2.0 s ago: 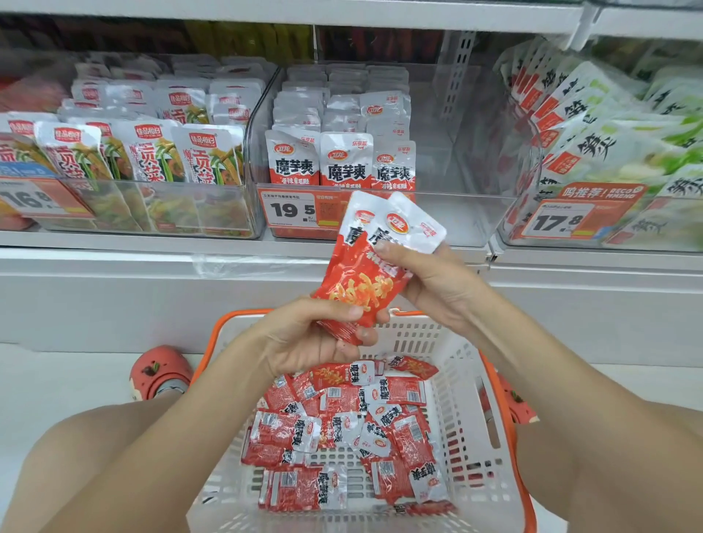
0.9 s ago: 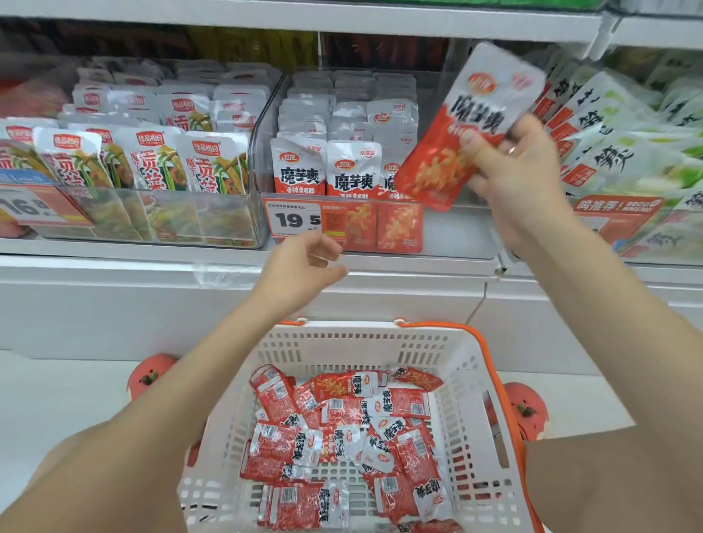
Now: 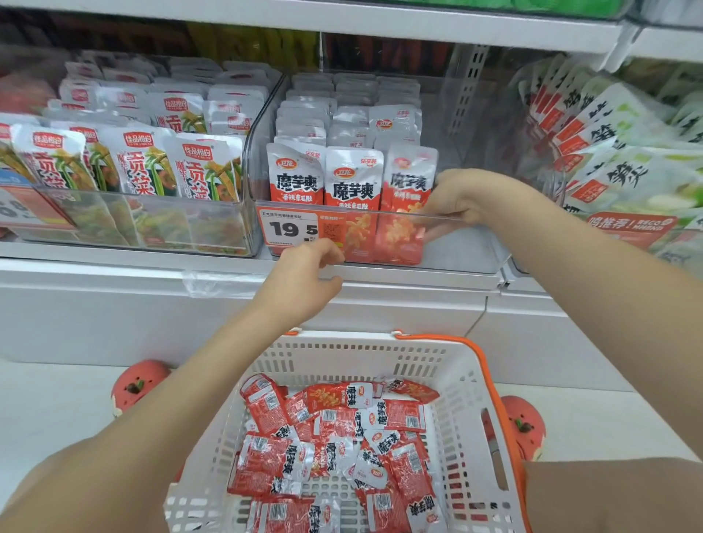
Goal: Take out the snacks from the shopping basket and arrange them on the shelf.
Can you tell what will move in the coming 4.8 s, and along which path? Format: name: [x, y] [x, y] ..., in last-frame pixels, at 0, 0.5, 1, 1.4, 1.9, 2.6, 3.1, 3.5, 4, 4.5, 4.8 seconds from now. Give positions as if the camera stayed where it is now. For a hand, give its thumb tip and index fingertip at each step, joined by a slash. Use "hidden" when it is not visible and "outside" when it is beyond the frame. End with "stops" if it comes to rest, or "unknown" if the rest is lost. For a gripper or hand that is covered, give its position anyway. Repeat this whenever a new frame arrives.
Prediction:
red and white snack packets: hidden hidden hidden hidden [403, 459] [368, 389] [360, 320] [344, 310] [367, 318] [381, 340] [380, 305]
left hand: [339, 274]/[343, 255] [336, 276]/[340, 256] [336, 365]/[342, 351] [289, 466]/[299, 454] [324, 464]/[333, 456] [355, 377]/[349, 380] [349, 337]/[364, 325] [343, 312]/[356, 298] [389, 359]/[392, 319] [407, 371]/[408, 360] [401, 336]/[394, 328]
right hand: [413, 227]/[407, 221] [400, 229]/[411, 223] [417, 273]/[420, 266] [387, 462]/[395, 432] [391, 464]/[422, 445] [384, 367]/[386, 365] [391, 326]/[389, 334] [386, 320]/[401, 338] [388, 292]/[396, 290] [375, 341]/[368, 319] [372, 305]/[375, 277]

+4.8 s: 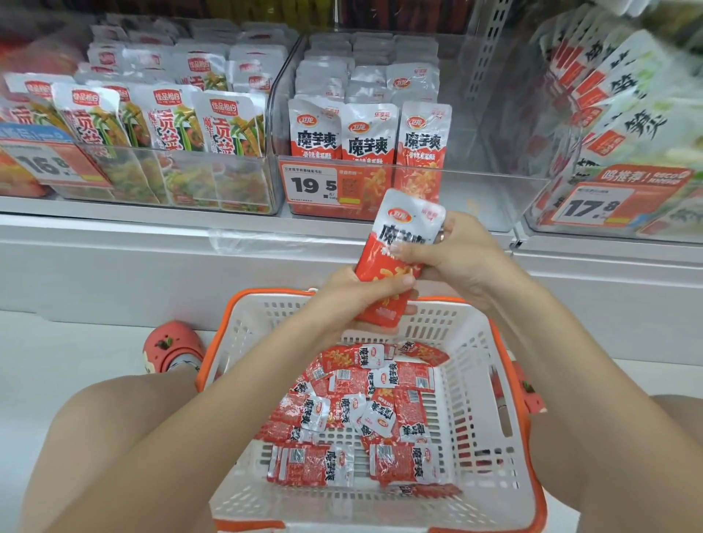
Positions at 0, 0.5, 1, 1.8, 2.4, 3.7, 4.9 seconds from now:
red and white snack packets: [395, 258] [439, 148] [422, 166] stops
red and white snack packets: hidden hidden hidden hidden [290, 412] [312, 370] [313, 357]
left hand: [415, 282]/[408, 277] [370, 227]/[375, 221] [359, 232]/[369, 229] [341, 331]/[352, 328] [287, 408]/[311, 374] [334, 380]/[324, 366] [308, 327]/[328, 351]
right hand: [388, 253]/[392, 227] [435, 142]/[437, 108] [409, 168]/[421, 145] [398, 285]/[395, 277] [376, 412]/[372, 378] [384, 431]/[409, 391] [401, 384]/[400, 382]

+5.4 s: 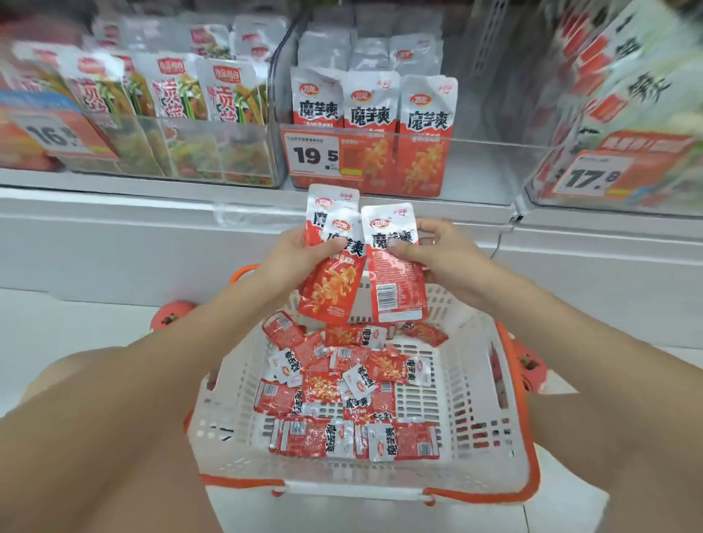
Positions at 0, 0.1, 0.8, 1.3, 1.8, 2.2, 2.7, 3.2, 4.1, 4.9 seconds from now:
red and white snack packets: [360, 262] [366, 253] [360, 239] [350, 232] [351, 242] [372, 224] [520, 47] [476, 54] [458, 61] [458, 60]
left hand: [347, 238]/[341, 238] [358, 230]/[354, 233] [397, 219]/[389, 240] [380, 238]/[398, 213] [368, 279]/[392, 250] [395, 288]/[406, 259] [354, 170]/[357, 145] [359, 154]/[364, 133] [360, 150]/[366, 131] [359, 150]/[367, 128]
right hand: [385, 248]/[388, 231] [390, 235]/[393, 219] [360, 172]/[356, 207] [401, 234]/[350, 252] [370, 187]/[345, 218] [365, 217]/[367, 188] [492, 77]/[535, 30] [461, 64]/[474, 53] [456, 67]/[477, 54] [466, 51]/[483, 44]

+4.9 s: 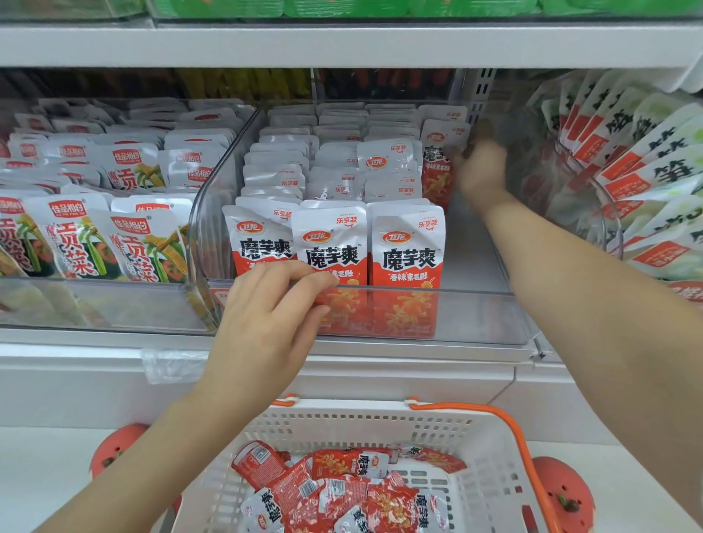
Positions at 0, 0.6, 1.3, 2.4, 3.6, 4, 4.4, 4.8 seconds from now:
left hand: [319, 300]/[327, 274] [318, 300]/[326, 274] [318, 299]/[327, 273] [311, 515]/[326, 494] outside outside/[310, 513] outside/[312, 521] [326, 532]/[309, 484]
right hand: [449, 144]/[468, 134] [461, 128]/[468, 125] [454, 146]/[478, 124] [451, 461]/[432, 444] outside outside/[389, 525] outside/[384, 525] [337, 531]/[347, 496]

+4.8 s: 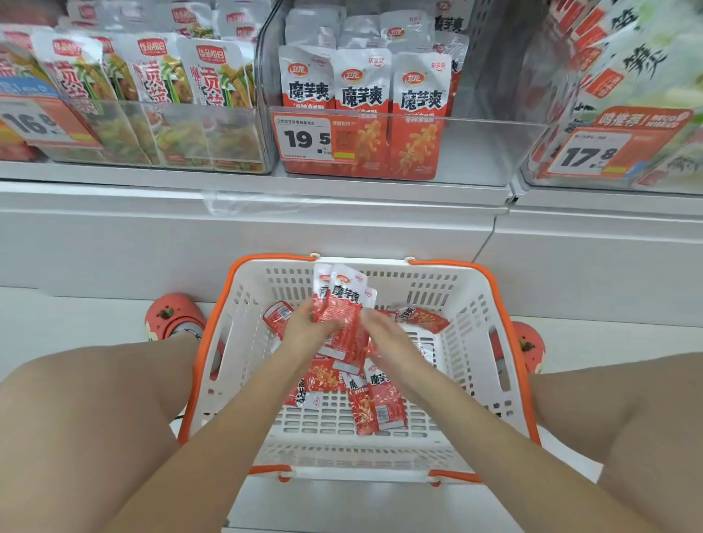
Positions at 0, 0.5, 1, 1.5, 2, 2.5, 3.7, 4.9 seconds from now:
red and white snack packets: [343, 316] [390, 298] [392, 290] [382, 290] [385, 294] [385, 303] [516, 32] [450, 42]
left hand: [348, 320]/[333, 301] [400, 345]/[393, 284] [392, 329]/[384, 282] [387, 344]/[387, 312] [402, 334]/[410, 328] [405, 360]/[417, 332] [339, 180]/[340, 152] [340, 199]/[348, 168]
right hand: [358, 309]/[362, 305] [372, 303]/[374, 297] [358, 301]/[361, 288] [355, 305]/[355, 280] [354, 289]/[359, 278] [357, 289]/[358, 272] [493, 45]/[515, 14] [432, 61]/[456, 47]

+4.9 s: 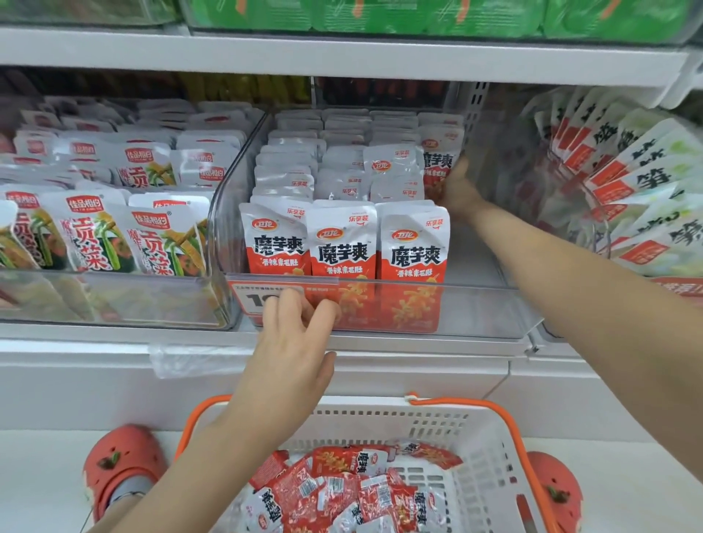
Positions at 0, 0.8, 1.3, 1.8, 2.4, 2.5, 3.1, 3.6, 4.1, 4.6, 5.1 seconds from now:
left hand: [319, 359]/[327, 327] [316, 357]/[328, 326] [316, 402]/[322, 368] outside outside outside outside/[305, 519] [311, 512]/[308, 468] outside outside outside/[379, 514]
right hand: [422, 181]/[446, 165] [419, 201]/[452, 169] [507, 162]/[515, 142] outside/[377, 512] outside outside outside outside outside outside outside

